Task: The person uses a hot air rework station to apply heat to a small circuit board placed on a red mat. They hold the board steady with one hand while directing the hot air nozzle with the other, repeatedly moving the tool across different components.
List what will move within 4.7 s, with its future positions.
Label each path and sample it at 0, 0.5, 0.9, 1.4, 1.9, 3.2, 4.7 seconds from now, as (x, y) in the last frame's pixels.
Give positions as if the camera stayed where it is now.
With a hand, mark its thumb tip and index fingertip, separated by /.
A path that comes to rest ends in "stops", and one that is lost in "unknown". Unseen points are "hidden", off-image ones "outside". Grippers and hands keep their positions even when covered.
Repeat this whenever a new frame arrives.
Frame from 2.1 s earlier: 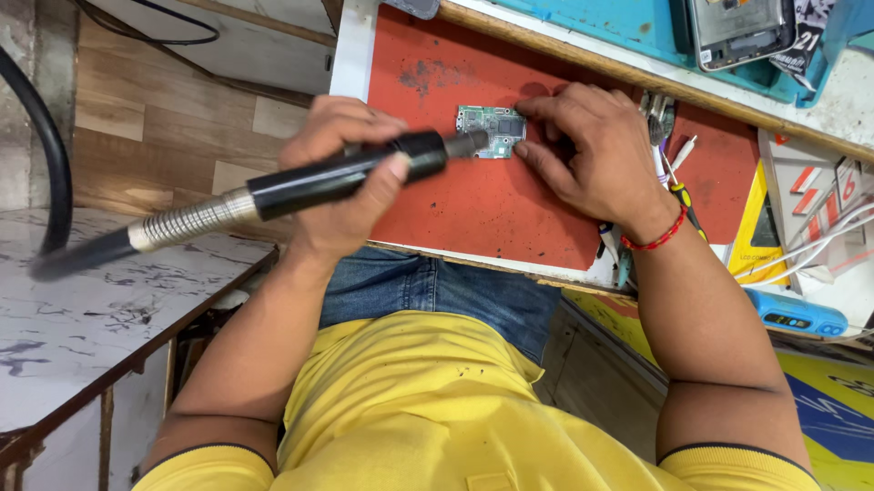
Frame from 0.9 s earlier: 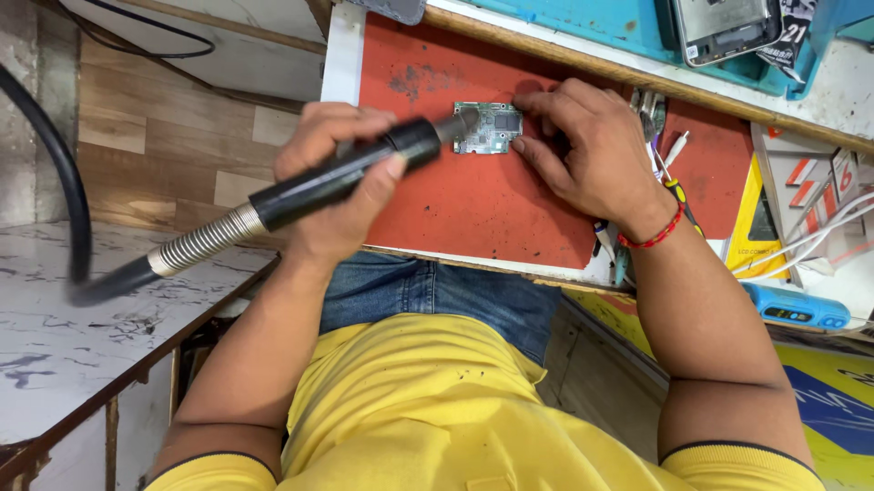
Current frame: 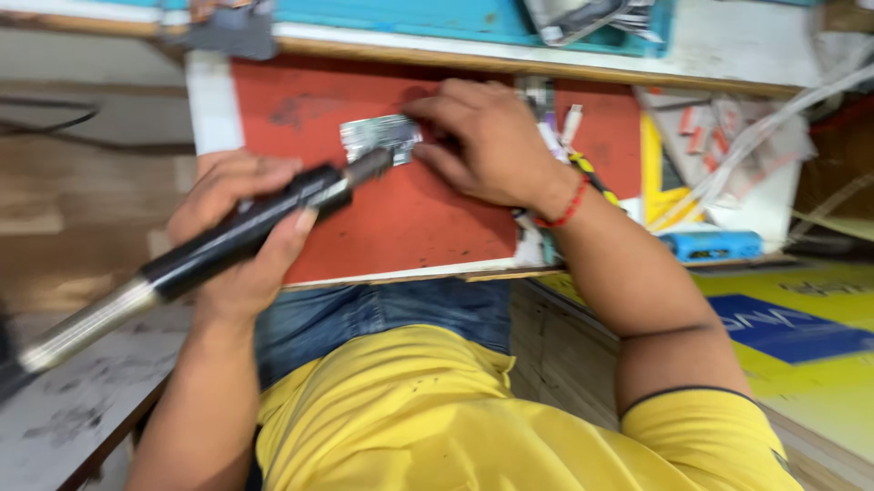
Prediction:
black hot air gun: (216, 250) (204, 240) (187, 248) (196, 248) (175, 251) (188, 244) (208, 245)
left hand: (307, 211)/(278, 178) (306, 204)/(278, 176) (278, 198)/(257, 173) (285, 197)/(263, 170) (259, 196)/(241, 177) (294, 201)/(270, 175) (304, 209)/(284, 185)

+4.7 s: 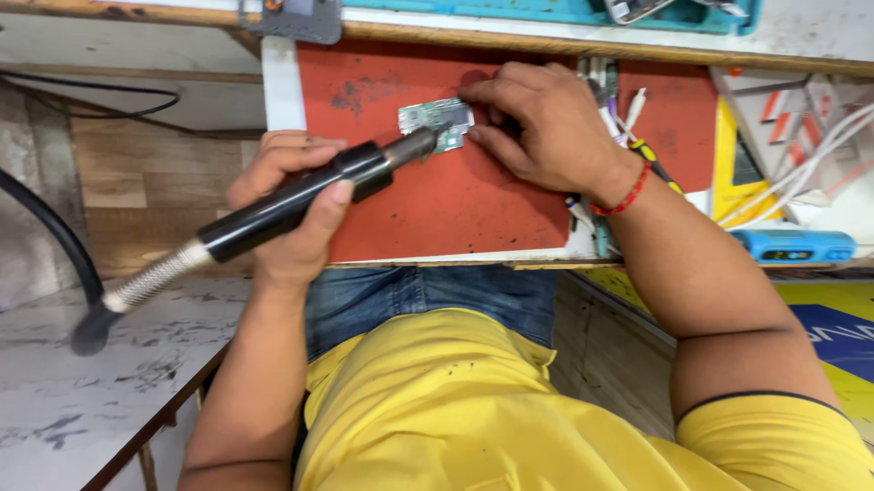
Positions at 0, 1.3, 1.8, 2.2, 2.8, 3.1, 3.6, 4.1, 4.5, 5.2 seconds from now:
small green circuit board: (436, 123) (443, 126) (443, 128) (442, 126) (431, 123) (428, 119) (437, 117) (453, 112) (449, 126) (433, 121)
left hand: (352, 188)/(334, 163) (342, 190)/(330, 163) (364, 199)/(350, 175) (343, 185)/(330, 157) (335, 190)/(321, 166) (337, 176)/(321, 157) (344, 184)/(333, 161) (336, 165)/(325, 143) (338, 176)/(321, 151) (341, 176)/(321, 148)
right hand: (474, 135)/(466, 96) (484, 142)/(474, 101) (483, 140)/(474, 97) (485, 141)/(475, 96) (471, 136)/(461, 93) (468, 131)/(461, 94) (476, 133)/(466, 81) (479, 135)/(466, 77) (474, 124)/(462, 84) (465, 134)/(447, 74)

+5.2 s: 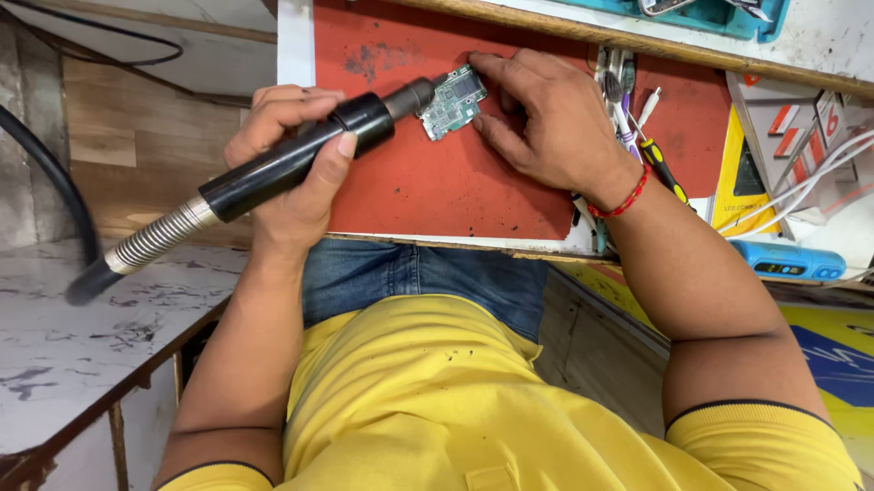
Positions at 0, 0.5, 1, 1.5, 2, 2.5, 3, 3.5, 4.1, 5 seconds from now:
black hot air gun: (264, 175) (267, 182) (282, 191) (282, 178) (268, 174) (268, 185) (262, 189) (250, 176) (282, 191) (257, 180)
left hand: (357, 146)/(339, 117) (357, 146)/(337, 119) (369, 158)/(352, 131) (360, 148)/(343, 121) (346, 134)/(327, 104) (349, 143)/(330, 118) (355, 155)/(338, 129) (343, 141)/(327, 117) (377, 171)/(356, 130) (344, 140)/(328, 112)
right hand: (483, 119)/(471, 55) (489, 117)/(467, 60) (483, 112)/(475, 70) (493, 119)/(485, 78) (490, 124)/(483, 78) (489, 125)/(481, 82) (486, 113)/(483, 73) (487, 105)/(486, 51) (482, 109)/(476, 63) (485, 115)/(481, 64)

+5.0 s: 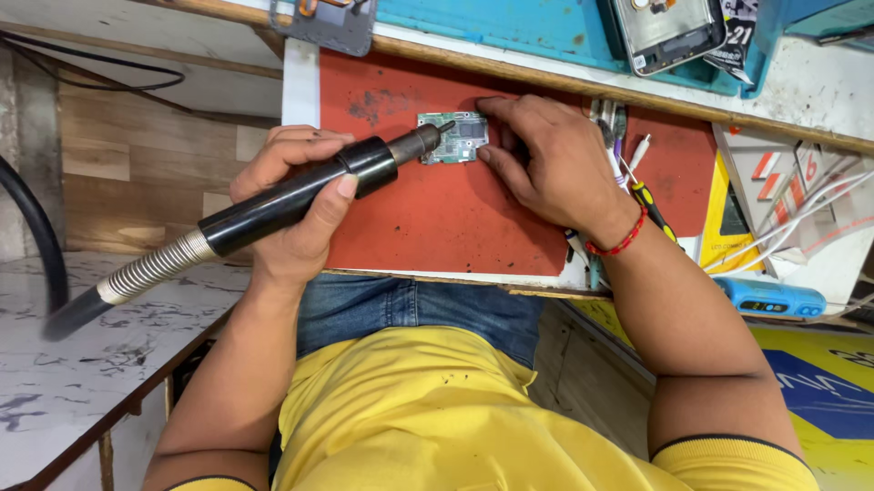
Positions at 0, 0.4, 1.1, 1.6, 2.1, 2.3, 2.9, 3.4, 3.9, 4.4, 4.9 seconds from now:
black hot air gun: (264, 213) (275, 219) (259, 218) (278, 224) (281, 222) (272, 208) (274, 216) (266, 205) (251, 204) (270, 204) (280, 218)
small green circuit board: (453, 138) (453, 131) (460, 127) (458, 129) (457, 131) (456, 123) (440, 157) (442, 143) (458, 121) (442, 149) (443, 139)
left hand: (350, 175)/(335, 148) (360, 188)/(344, 157) (345, 174)/(325, 153) (364, 189)/(345, 158) (377, 197)/(356, 170) (361, 177)/(338, 150) (366, 176)/(343, 152) (354, 169)/(337, 149) (327, 170)/(313, 145) (356, 173)/(337, 149) (375, 194)/(354, 169)
right hand: (483, 151)/(481, 104) (483, 146)/(484, 105) (489, 145)/(490, 109) (491, 151)/(483, 108) (489, 153)/(482, 109) (485, 143)/(487, 107) (477, 162)/(466, 127) (477, 154)/(476, 121) (492, 134)/(492, 102) (477, 158)/(474, 127) (479, 151)/(479, 117)

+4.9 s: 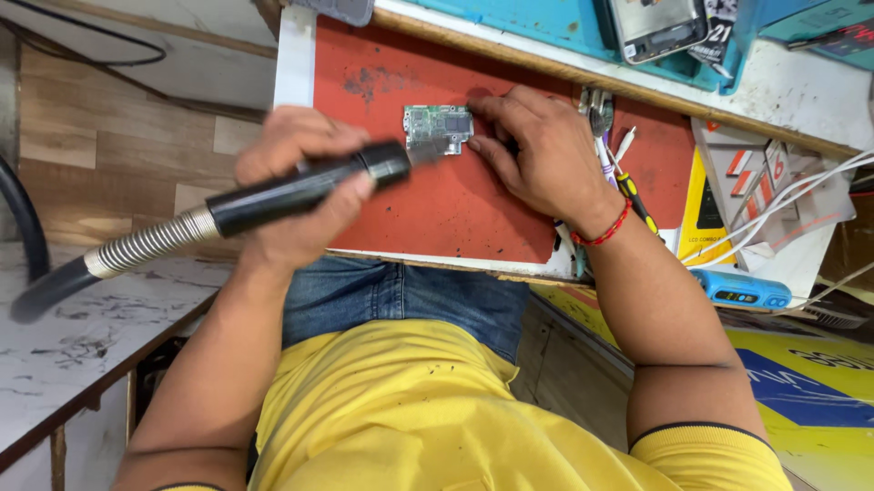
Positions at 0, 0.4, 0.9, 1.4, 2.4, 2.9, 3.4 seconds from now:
black hot air gun: (273, 199) (259, 189) (256, 191) (246, 187) (236, 184) (241, 181) (252, 185)
left hand: (372, 178)/(351, 152) (356, 169)/(338, 147) (346, 162)/(334, 141) (324, 156)/(312, 139) (320, 155)/(309, 134) (328, 146)/(309, 127) (340, 149)/(319, 123)

